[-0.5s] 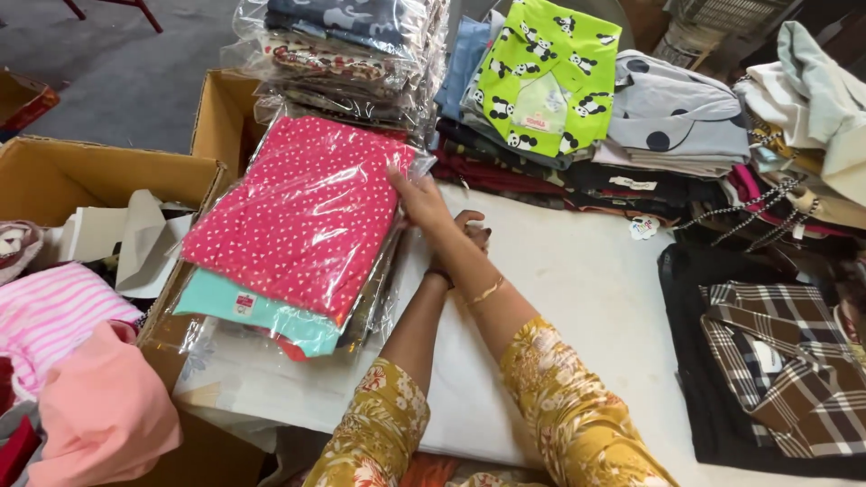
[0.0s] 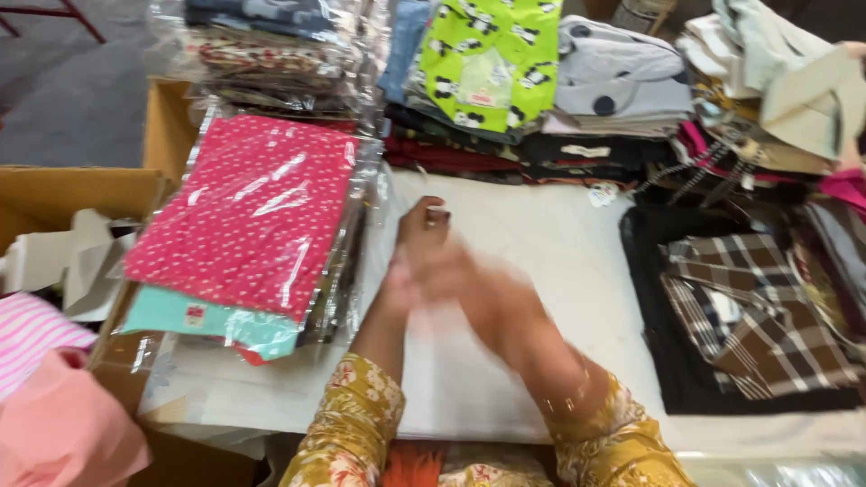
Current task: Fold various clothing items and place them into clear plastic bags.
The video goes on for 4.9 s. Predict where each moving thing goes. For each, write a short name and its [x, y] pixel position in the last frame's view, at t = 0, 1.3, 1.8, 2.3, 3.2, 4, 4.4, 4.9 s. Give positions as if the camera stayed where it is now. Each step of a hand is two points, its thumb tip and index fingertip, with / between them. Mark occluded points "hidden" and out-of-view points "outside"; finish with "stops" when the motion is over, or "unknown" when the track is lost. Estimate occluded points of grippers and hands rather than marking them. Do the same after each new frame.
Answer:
empty clear plastic bag: hidden hidden hidden hidden [503, 287] [485, 242] [422, 278] [498, 300]
left hand: [447, 215]/[444, 204] [488, 260]/[477, 223] [493, 259]/[482, 222] [514, 242]/[511, 229] [450, 217]/[439, 218] [429, 216]/[429, 210] [395, 275]/[384, 270] [587, 393]/[581, 374]

